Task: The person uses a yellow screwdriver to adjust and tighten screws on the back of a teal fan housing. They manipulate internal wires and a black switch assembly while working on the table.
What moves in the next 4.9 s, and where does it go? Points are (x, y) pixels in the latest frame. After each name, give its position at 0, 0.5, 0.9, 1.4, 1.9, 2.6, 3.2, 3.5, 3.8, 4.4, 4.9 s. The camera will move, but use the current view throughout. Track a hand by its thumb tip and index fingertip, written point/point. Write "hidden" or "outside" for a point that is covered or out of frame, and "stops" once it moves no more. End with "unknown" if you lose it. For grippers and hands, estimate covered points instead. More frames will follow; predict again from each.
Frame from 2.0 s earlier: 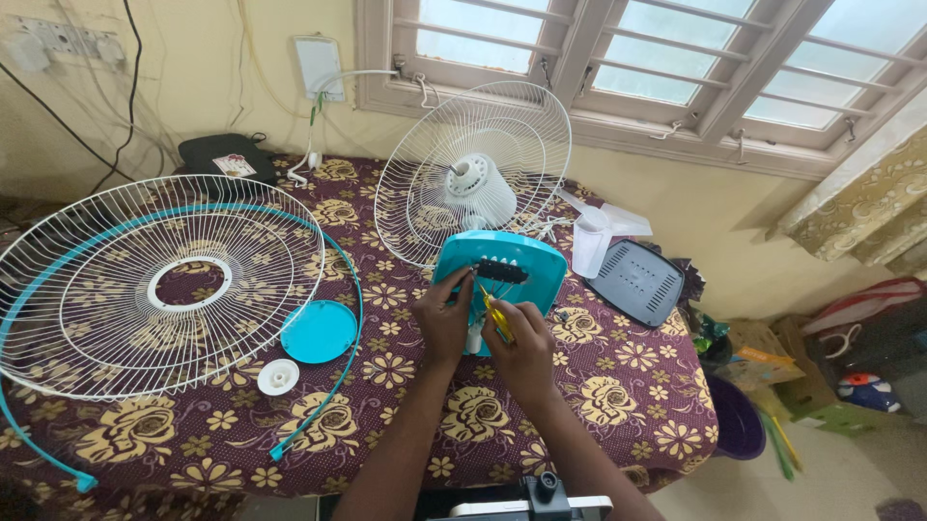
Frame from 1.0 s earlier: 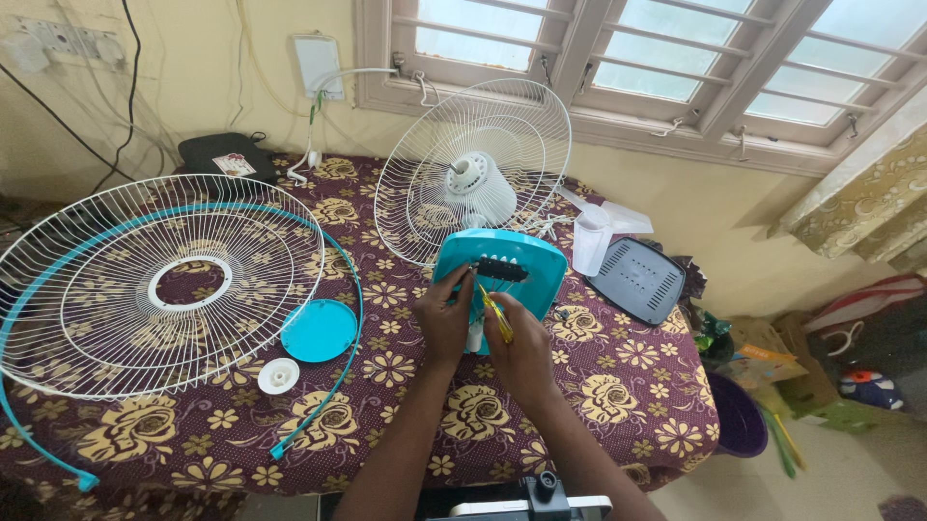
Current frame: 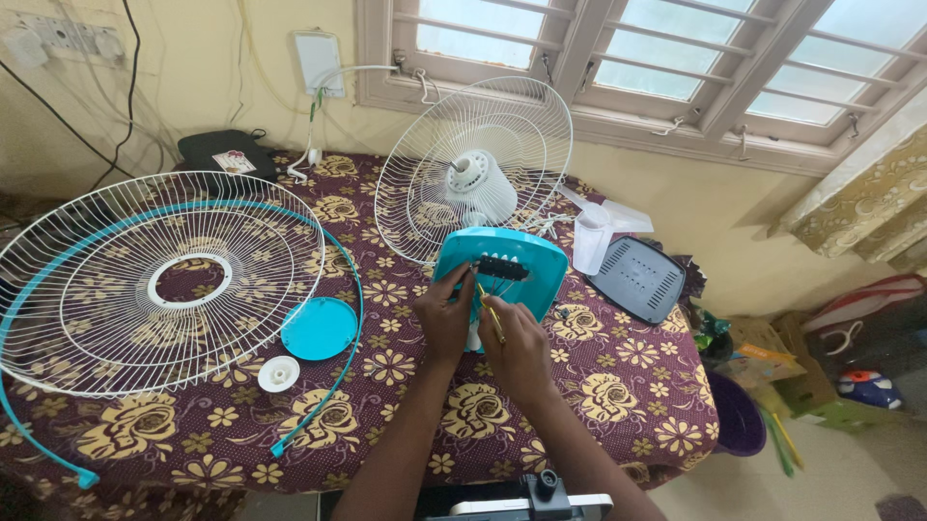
yellow screwdriver: (491, 313) (485, 306) (488, 311) (490, 312) (523, 328) (511, 309) (512, 309) (511, 309) (510, 309) (510, 310) (526, 317)
right hand: (480, 313)/(486, 298) (480, 322)/(483, 306) (479, 327)/(482, 309) (483, 325)/(488, 309) (518, 314)/(522, 318) (498, 308)/(511, 295) (497, 308)/(509, 293) (496, 309)/(508, 295) (497, 309)/(509, 295) (496, 311)/(507, 298) (516, 308)/(517, 303)

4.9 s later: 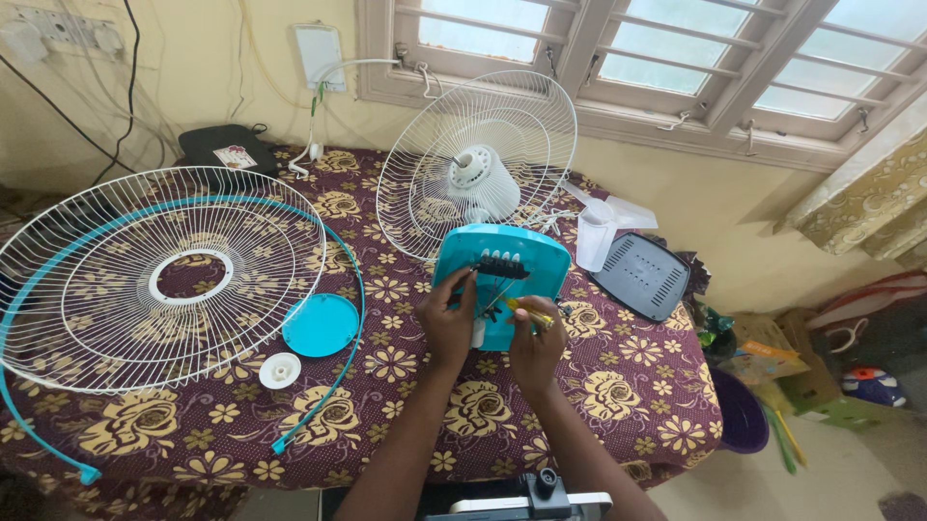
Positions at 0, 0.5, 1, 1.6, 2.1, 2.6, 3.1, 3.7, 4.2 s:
yellow screwdriver: (529, 316) (528, 312) (528, 312) (529, 315) (536, 319) (514, 321) (464, 352) (448, 368) (399, 412)
left hand: (473, 278)/(469, 269) (472, 280)/(467, 269) (470, 280)/(465, 270) (468, 283)/(462, 271) (462, 284)/(458, 275) (461, 315)/(456, 308) (417, 362)/(413, 354) (354, 379)/(351, 370) (337, 378)/(335, 370)
right hand: (519, 307)/(520, 302) (534, 299)/(523, 301) (531, 300)/(521, 302) (534, 304)/(522, 306) (540, 309)/(529, 311) (498, 314)/(501, 334) (428, 362)/(425, 346) (425, 349)/(412, 353) (372, 414)/(376, 358)

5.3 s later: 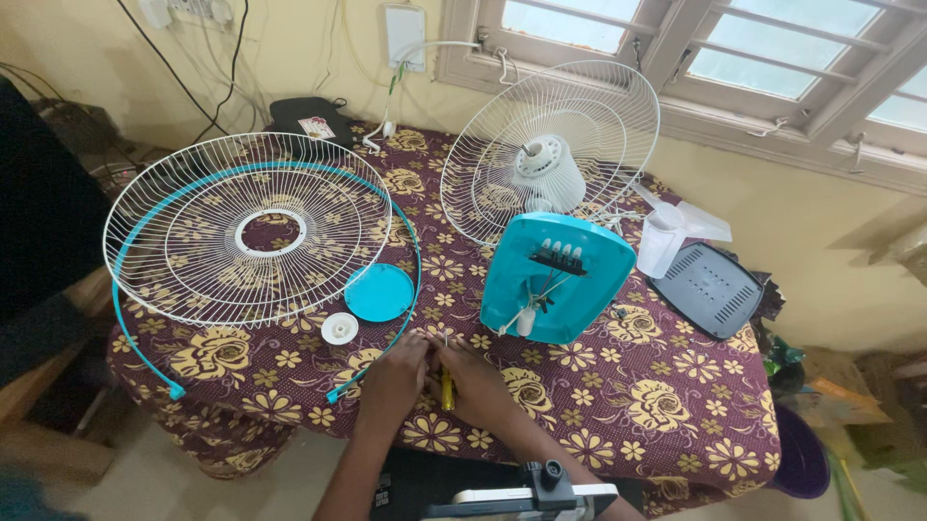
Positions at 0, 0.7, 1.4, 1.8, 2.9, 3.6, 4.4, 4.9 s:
yellow screwdriver: (446, 386) (447, 387) (447, 385) (447, 384) (477, 373) (539, 373) (555, 366) (558, 363)
left hand: (420, 357)/(423, 338) (420, 358)/(423, 339) (417, 355)/(416, 341) (419, 351)/(415, 338) (432, 350)/(379, 306) (425, 343)/(401, 314) (539, 307)/(524, 278) (541, 293)/(527, 262)
right hand: (429, 382)/(428, 332) (426, 384)/(429, 333) (428, 383)/(429, 333) (427, 384)/(431, 333) (455, 349)/(454, 335) (555, 367)/(553, 346) (568, 368)/(574, 346) (581, 352)/(589, 337)

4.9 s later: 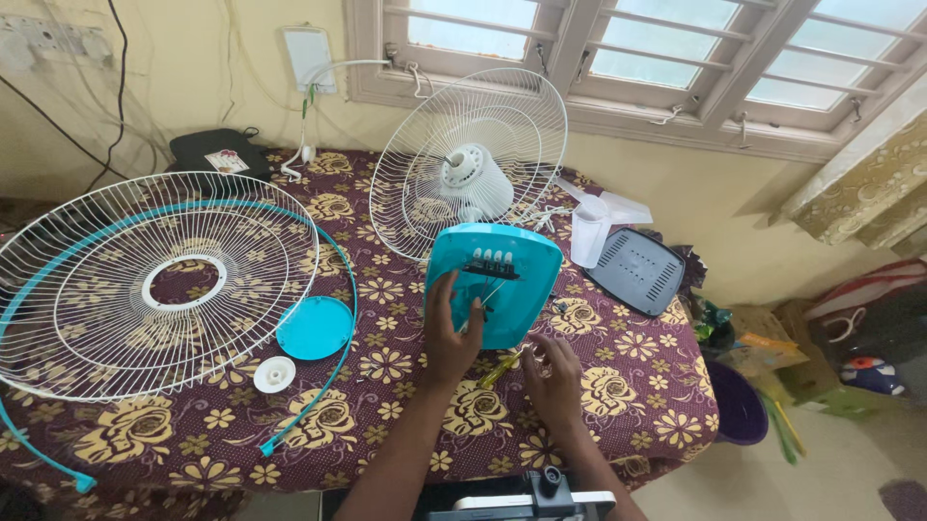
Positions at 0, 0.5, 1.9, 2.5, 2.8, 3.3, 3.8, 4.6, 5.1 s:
left hand: (475, 301)/(455, 272) (492, 313)/(461, 268) (496, 315)/(476, 280) (496, 314)/(479, 279) (495, 315)/(484, 280) (496, 315)/(485, 281) (496, 316)/(486, 283) (495, 316)/(487, 288) (501, 320)/(478, 283)
right hand: (524, 351)/(529, 335) (519, 283)/(525, 268) (521, 274)/(518, 271) (523, 274)/(520, 270) (524, 273)/(521, 270) (524, 275)/(521, 271) (523, 276)/(521, 272) (529, 282)/(525, 279) (536, 292)/(533, 287)

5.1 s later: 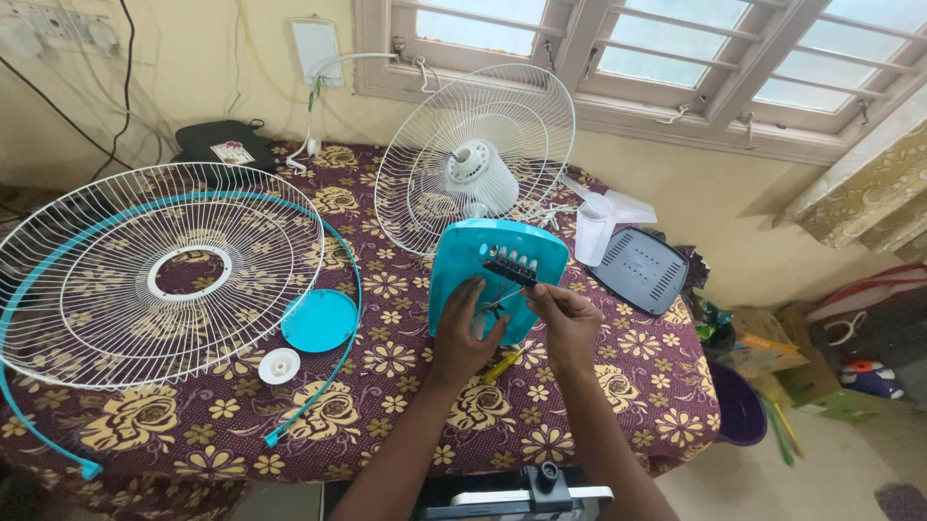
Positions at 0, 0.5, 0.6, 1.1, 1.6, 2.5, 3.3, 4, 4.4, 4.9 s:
black switch assembly with white buttons: (511, 271) (526, 278) (531, 282) (546, 304) (544, 327) (541, 330) (503, 343) (493, 359) (496, 371) (506, 377)
small white capacitor with wires: hidden hidden hidden (481, 329) (482, 327) (476, 325) (459, 333) (457, 339) (459, 351) (461, 347)
left hand: (505, 318)/(483, 281) (508, 319)/(481, 284) (509, 321)/(482, 287) (512, 337)/(481, 306) (494, 348)/(477, 318) (481, 337)/(470, 320) (472, 339)/(460, 325) (462, 353)/(445, 337) (460, 369)/(449, 337) (467, 362)/(452, 349)
right hand: (540, 290)/(537, 286) (547, 305)/(543, 305) (549, 309)/(543, 309) (560, 336)/(557, 330) (555, 360)/(552, 363) (556, 359)/(554, 370) (505, 373)/(514, 367) (487, 392)/(494, 386) (486, 405)/(493, 398) (523, 390)/(523, 375)

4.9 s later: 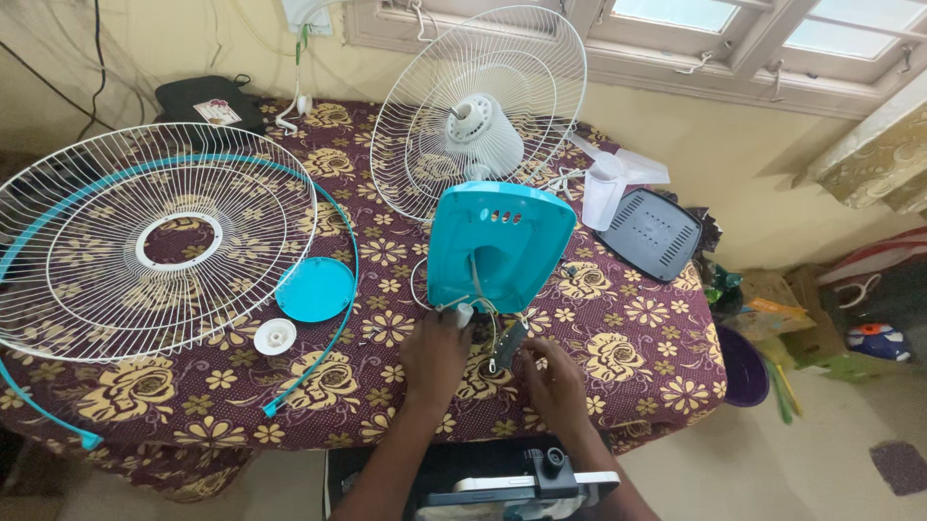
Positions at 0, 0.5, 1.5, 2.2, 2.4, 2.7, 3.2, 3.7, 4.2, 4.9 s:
yellow screwdriver: (524, 324) (530, 327) (564, 324) (592, 316) (590, 316) (591, 317) (591, 317) (591, 317) (591, 317) hidden
black switch assembly with white buttons: (508, 344) (510, 346) (510, 346) (516, 342) (516, 345) (521, 345) (520, 343) (519, 345) (523, 345) (539, 293)
left hand: (468, 330)/(452, 316) (450, 328)/(446, 315) (479, 337)/(465, 310) (516, 363)/(483, 315) (513, 361)/(493, 317) (495, 340)/(472, 308) (472, 344)/(461, 311) (458, 336)/(458, 308) (466, 342)/(455, 310) (468, 335)/(456, 306)
right hand: (525, 357)/(526, 342) (531, 333)/(518, 316) (585, 344)/(588, 336) (603, 340)/(616, 335) (597, 341)/(616, 334) (602, 335)/(629, 322) (512, 352)/(535, 318) (494, 363)/(526, 319) (512, 361)/(528, 328) (542, 316)/(550, 298)

